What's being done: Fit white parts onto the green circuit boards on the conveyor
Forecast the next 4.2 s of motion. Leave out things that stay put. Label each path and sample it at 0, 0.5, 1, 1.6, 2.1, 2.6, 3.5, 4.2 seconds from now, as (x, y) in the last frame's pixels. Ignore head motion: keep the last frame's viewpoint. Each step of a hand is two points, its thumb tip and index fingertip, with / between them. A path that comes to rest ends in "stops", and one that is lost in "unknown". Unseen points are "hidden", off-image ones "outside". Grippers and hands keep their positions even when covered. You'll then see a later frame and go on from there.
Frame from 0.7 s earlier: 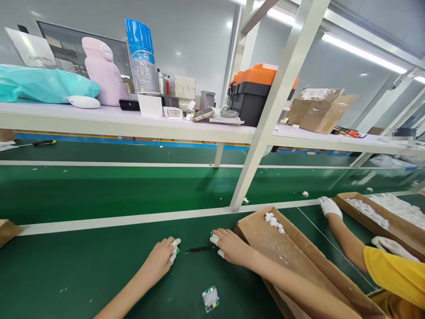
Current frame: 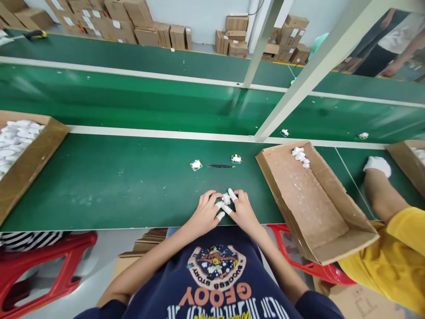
left hand: (220, 211)/(223, 206) (217, 196)/(225, 189) (214, 194)/(219, 190) (220, 200)/(221, 192) (220, 201)/(222, 194) (222, 199)/(222, 192) (220, 197)/(222, 192) (216, 192)/(219, 191)
right hand: (226, 206)/(227, 195) (224, 201)/(229, 201) (222, 197)/(224, 195) (225, 196)/(226, 189) (224, 199)/(223, 195) (226, 199)/(230, 189) (226, 210)/(223, 198) (228, 198)/(225, 190)

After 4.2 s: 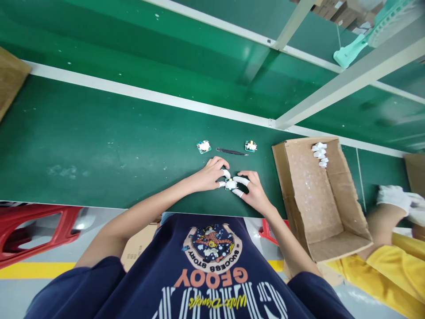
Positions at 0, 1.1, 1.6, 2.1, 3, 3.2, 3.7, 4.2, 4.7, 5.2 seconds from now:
left hand: (222, 180)/(225, 179) (225, 188)/(226, 183) (224, 187)/(224, 183) (224, 188)/(224, 185) stops

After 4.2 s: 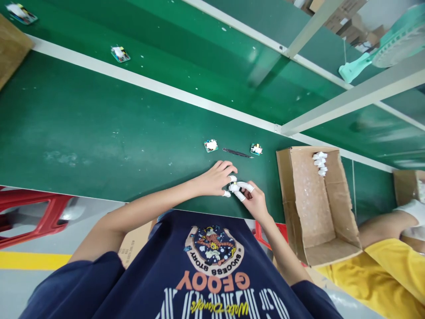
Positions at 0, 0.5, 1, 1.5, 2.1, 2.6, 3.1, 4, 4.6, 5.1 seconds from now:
green circuit board with white part: (234, 187) (230, 187) (227, 186) (229, 185) (231, 185) (229, 184) (229, 183) (227, 180) stops
left hand: (229, 192)/(232, 183) (230, 191)/(234, 184) (230, 190)/(233, 182) (229, 190)/(231, 182) (232, 192)/(230, 179) (229, 188)/(235, 182) (229, 190)/(233, 182) (225, 187)/(230, 181) (225, 187)/(229, 180) (217, 175)/(224, 162)
right hand: (238, 191)/(237, 185) (237, 191)/(236, 183) (235, 190)/(235, 183) (233, 189)/(233, 183) (239, 197)/(246, 180) (233, 199)/(236, 183) (231, 201)/(233, 187) (233, 191)/(234, 180) (233, 190)/(233, 183) (227, 195)/(224, 183)

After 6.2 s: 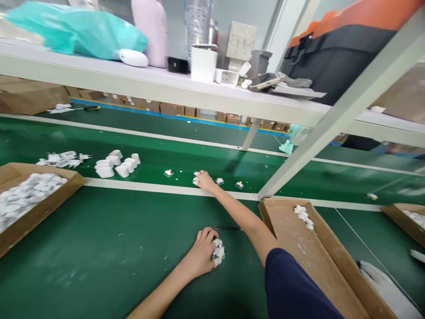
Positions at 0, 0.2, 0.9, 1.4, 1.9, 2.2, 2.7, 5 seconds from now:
green circuit board with white part: (218, 253) (220, 251) (221, 242) (221, 242) (221, 242) (221, 242) (223, 240) (225, 248)
green circuit board with white part: (240, 184) (240, 184) (252, 174) (251, 193) (250, 220) (249, 241) stops
green circuit board with white part: (197, 179) (201, 183) (224, 209) stops
green circuit board with white part: (169, 173) (169, 173) (185, 169) (201, 170) (218, 214) (223, 224) stops
left hand: (214, 258)/(218, 252) (218, 251)/(222, 236) (185, 171)/(181, 172) (202, 171)/(198, 169) (218, 217)/(217, 209) (219, 227)/(218, 215) (225, 248)/(222, 234) (223, 252)/(226, 244)
right hand: (196, 181)/(198, 177) (201, 187)/(201, 186) (246, 179)/(248, 174) unknown

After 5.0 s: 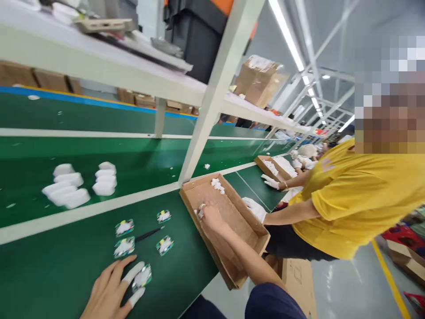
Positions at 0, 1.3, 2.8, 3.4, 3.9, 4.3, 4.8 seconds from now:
green circuit board with white part: (141, 277) (153, 290) (147, 291) (147, 299) (149, 295) stops
left hand: (134, 288)/(140, 273) (149, 303)/(145, 293) (142, 305)/(138, 296) (135, 311)/(134, 301) (142, 303)/(141, 296) (144, 305)/(141, 294) (144, 318)/(134, 307)
right hand: (203, 213)/(202, 214) (155, 290)/(160, 281) (149, 310)/(155, 303) (142, 306)/(151, 296) (141, 295)/(148, 289) (144, 303)/(147, 289) (153, 302)/(151, 289)

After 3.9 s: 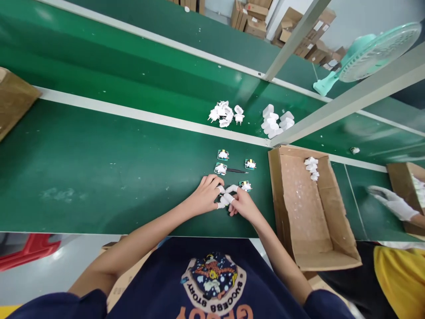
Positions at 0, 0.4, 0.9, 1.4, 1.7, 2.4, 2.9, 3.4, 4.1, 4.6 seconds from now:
left hand: (222, 199)/(221, 195) (221, 201)/(221, 194) (220, 207)/(217, 198) (222, 204)/(221, 195) (225, 208)/(222, 195) (223, 202)/(225, 196) (225, 205)/(225, 195) stops
right hand: (224, 195)/(225, 194) (225, 201)/(224, 194) (229, 205)/(227, 196) (228, 205)/(227, 195) (230, 206)/(234, 195) (229, 202)/(228, 197) (231, 198)/(229, 192) (234, 200)/(230, 195) (233, 197)/(230, 195) (232, 205)/(230, 196)

